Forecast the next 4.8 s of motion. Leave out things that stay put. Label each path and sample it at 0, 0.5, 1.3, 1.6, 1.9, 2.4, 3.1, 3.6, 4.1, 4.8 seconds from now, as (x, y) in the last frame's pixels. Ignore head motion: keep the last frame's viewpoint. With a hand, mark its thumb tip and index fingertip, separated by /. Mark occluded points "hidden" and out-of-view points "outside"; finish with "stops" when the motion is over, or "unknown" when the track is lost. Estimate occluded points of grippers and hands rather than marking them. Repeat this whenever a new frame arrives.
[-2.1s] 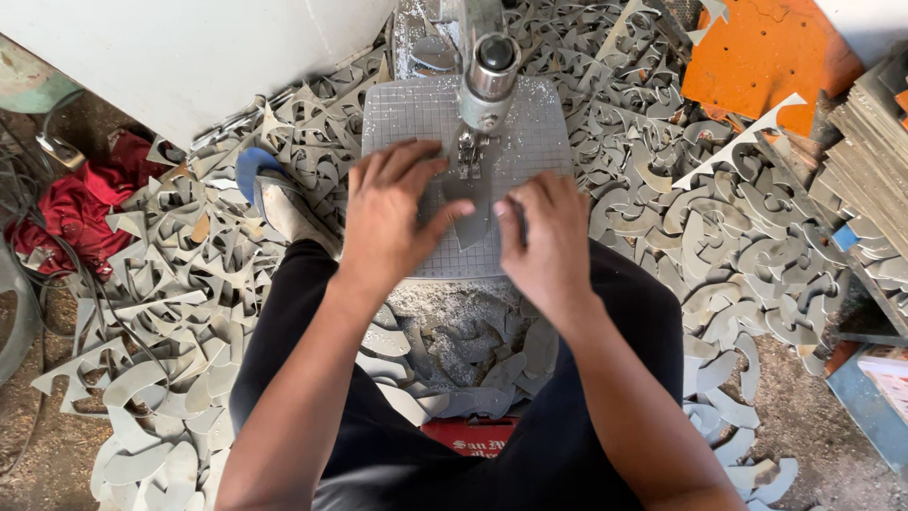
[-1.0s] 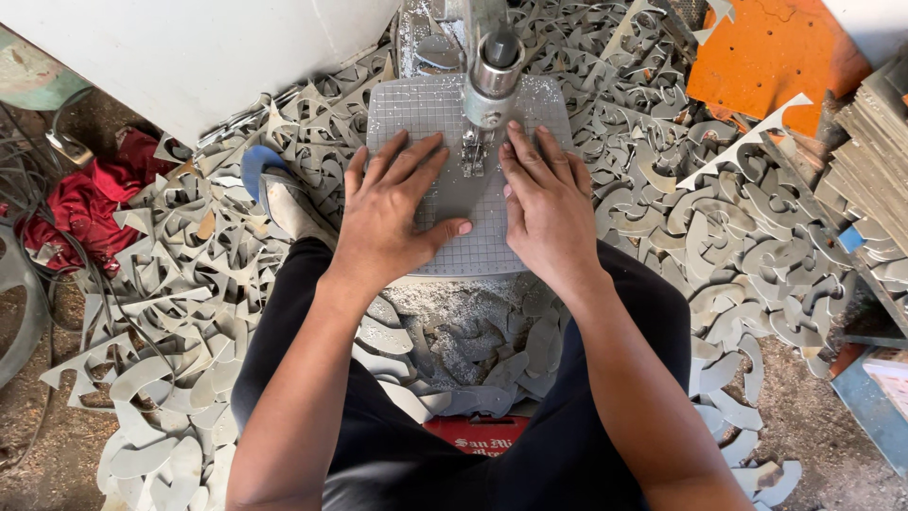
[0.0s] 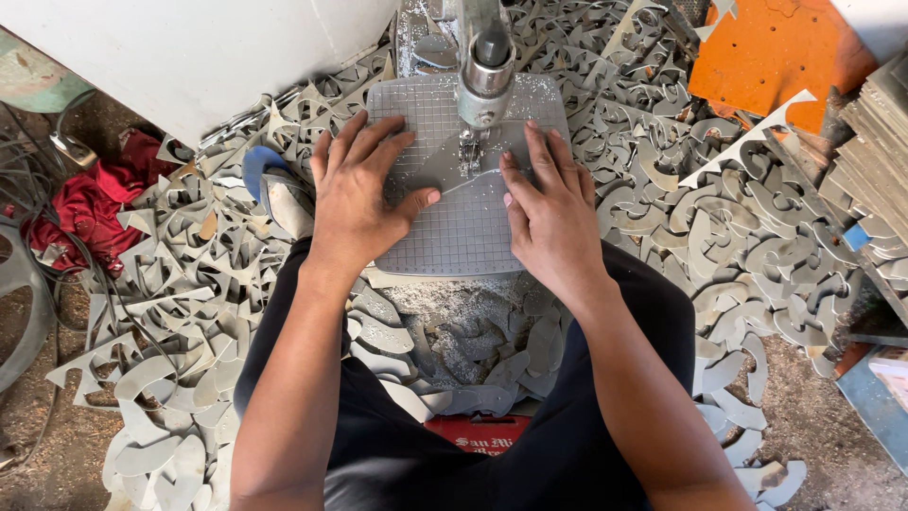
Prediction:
curved grey sheet piece: (437, 165) (432, 156) (431, 136) (428, 111) (398, 124) (415, 208) hidden hidden hidden hidden
left hand: (436, 203)/(409, 137) (430, 186)/(406, 135) (425, 151)/(456, 119) (416, 136)/(446, 100) (414, 192)/(395, 160) (474, 297)/(486, 271) (495, 361)/(486, 354) (495, 318)/(496, 306) (532, 319)/(532, 313) (497, 289)/(492, 254)
right hand: (513, 199)/(505, 167) (510, 203)/(503, 168) (503, 216)/(497, 179) (504, 209)/(501, 175) (559, 161)/(606, 109) (498, 280)/(485, 244) (536, 354)/(536, 347) (502, 333)/(518, 320) (532, 320)/(533, 296) (613, 238)/(612, 219)

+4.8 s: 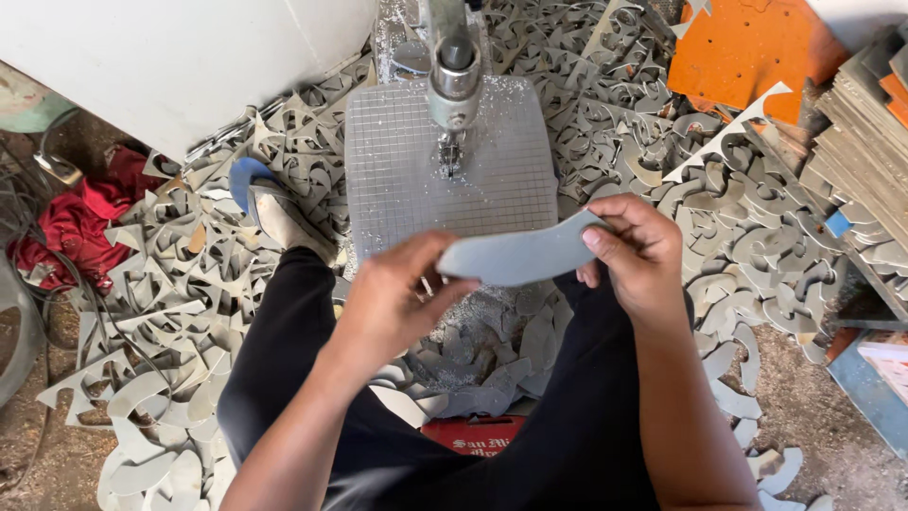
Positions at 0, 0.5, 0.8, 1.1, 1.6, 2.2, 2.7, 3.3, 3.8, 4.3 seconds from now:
curved grey sheet piece: (522, 255) (514, 225) (479, 231) (478, 223) (482, 206) (480, 203) (475, 202) (470, 201) stops
left hand: (477, 287)/(471, 253) (486, 277)/(490, 273) (438, 236)/(444, 217) (450, 254)/(434, 204) (450, 229)/(435, 190) (449, 225)/(435, 188) (449, 220)/(433, 184) (439, 214)/(431, 174) (441, 205)/(432, 169) (474, 214)/(427, 159)
right hand: (591, 232)/(589, 214) (476, 282)/(486, 265) (505, 249)/(509, 202) (510, 254)/(517, 211) (506, 236)/(501, 205) (504, 233)/(503, 201) (500, 232)/(501, 202) (486, 237)/(493, 211) (479, 234)/(489, 210) (476, 234)/(493, 210)

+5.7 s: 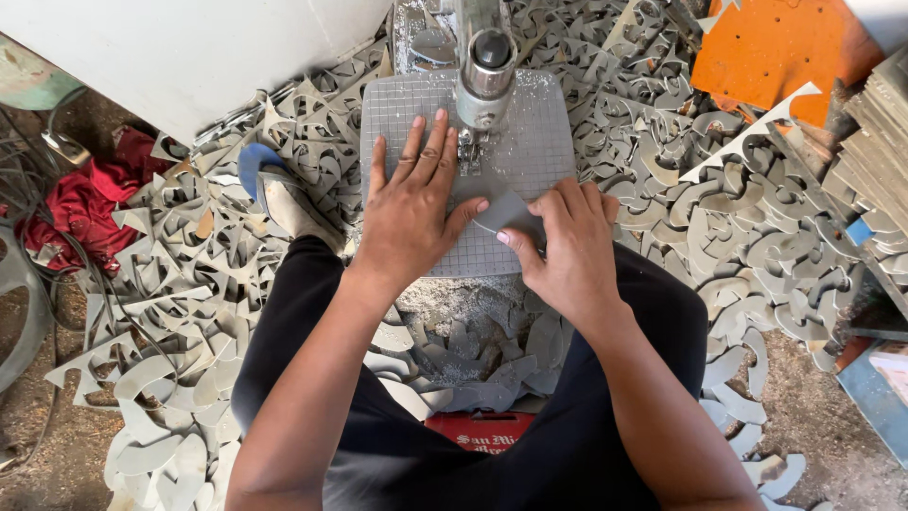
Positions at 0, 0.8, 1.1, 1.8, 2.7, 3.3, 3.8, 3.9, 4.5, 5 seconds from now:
curved grey sheet piece: (490, 196) (484, 193) (485, 195) (482, 197) (477, 196) (472, 198) (471, 197) (470, 198) (465, 196) (456, 192)
left hand: (483, 204)/(447, 135) (480, 195)/(450, 123) (486, 213)/(443, 148) (483, 210)/(446, 139) (472, 207)/(454, 129) (462, 195)/(445, 142) (483, 245)/(449, 171) (483, 244)/(450, 169) (480, 240)/(449, 161) (466, 238)/(443, 156)
right hand: (503, 237)/(534, 213) (493, 232)/(529, 216) (489, 231)/(524, 216) (504, 248)/(528, 231) (483, 245)/(504, 224) (462, 240)/(489, 225) (482, 254)/(492, 218) (498, 241)/(502, 204) (511, 200)/(505, 153) (513, 200)/(507, 156)

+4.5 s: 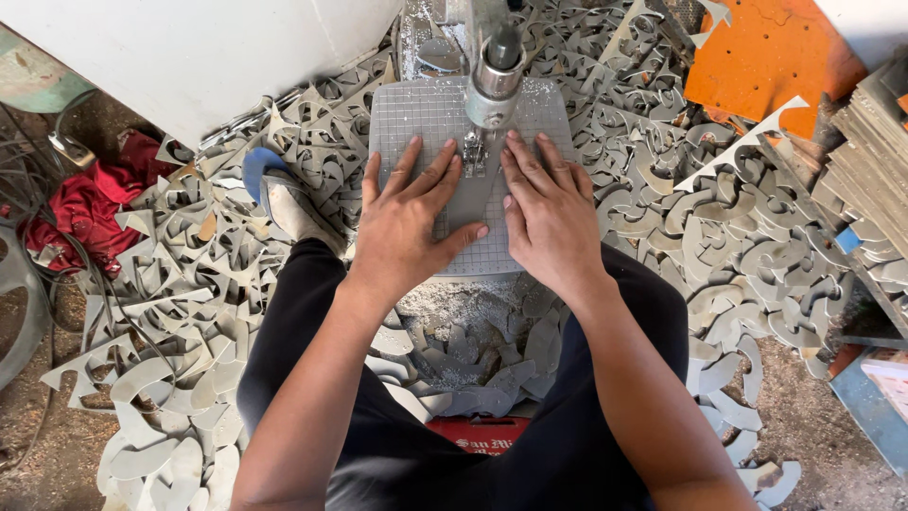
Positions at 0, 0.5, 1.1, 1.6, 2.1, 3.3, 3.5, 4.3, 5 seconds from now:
curved grey sheet piece: (471, 194) (462, 191) (456, 182) (453, 174) (452, 166) (449, 147) (449, 131) (422, 140) (597, 258)
left hand: (486, 237)/(456, 161) (472, 235)/(451, 156) (455, 222)/(448, 158) (447, 211)/(444, 155) (440, 197)/(440, 151) (443, 160)/(442, 121) (445, 139)/(463, 109) (437, 215)/(420, 214) (461, 242)/(469, 232)
right hand: (515, 199)/(509, 155) (516, 199)/(511, 157) (516, 203)/(511, 165) (516, 204)/(512, 167) (517, 207)/(510, 171) (507, 220)/(509, 183) (503, 215)/(514, 168) (594, 158)/(653, 112) (621, 289)/(621, 262)

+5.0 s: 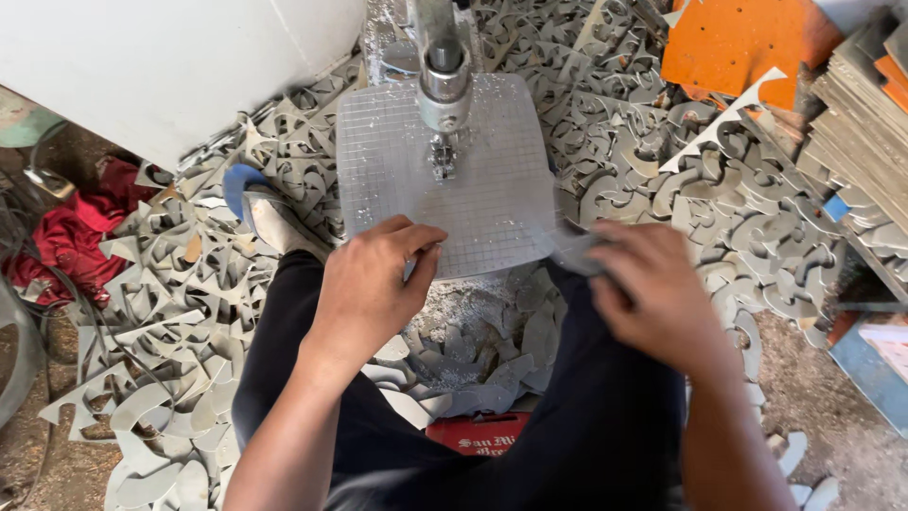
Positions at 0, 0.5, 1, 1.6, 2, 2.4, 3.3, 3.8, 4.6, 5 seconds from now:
curved grey sheet piece: hidden hidden hidden (784, 242) (551, 221) (532, 226) (462, 223) (470, 209) (468, 204) (464, 204)
left hand: (432, 250)/(440, 239) (710, 326)/(728, 310) (729, 340)/(747, 317) (713, 268)/(701, 209) (521, 220)/(506, 229) (501, 234)/(488, 224) (439, 240)/(391, 207) (445, 233)/(421, 186) (445, 225)/(418, 178) (443, 225)/(418, 177)
right hand: (601, 283)/(598, 256) (690, 291)/(694, 286) (666, 340)/(671, 325) (830, 235)/(861, 196) (677, 282)/(693, 284) (495, 309)/(507, 296) (505, 243)/(494, 205) (505, 241)/(494, 195) (500, 238)/(490, 196) (496, 237)/(490, 197)

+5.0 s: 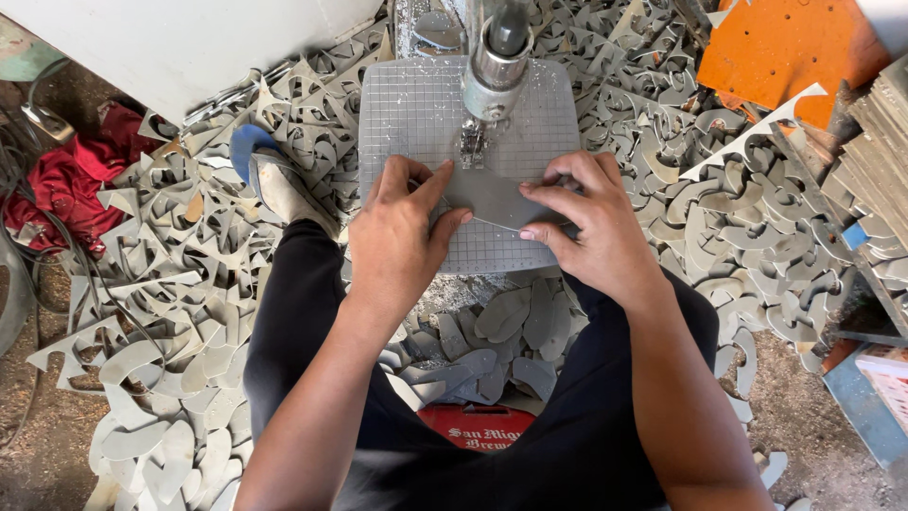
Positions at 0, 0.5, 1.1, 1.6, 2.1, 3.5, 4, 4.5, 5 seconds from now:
left hand: (467, 219)/(447, 165) (458, 213)/(446, 162) (448, 203)/(444, 169) (472, 212)/(442, 164) (478, 208)/(442, 155) (467, 192)/(446, 132) (465, 184)/(447, 125) (463, 178)/(433, 121) (489, 217)/(441, 149)
right hand: (522, 237)/(520, 194) (509, 239)/(521, 206) (500, 237)/(517, 207) (495, 234)/(516, 204) (489, 231)/(522, 191) (470, 218)/(510, 190) (466, 211)/(507, 188) (461, 209)/(502, 189) (498, 237)/(533, 218)

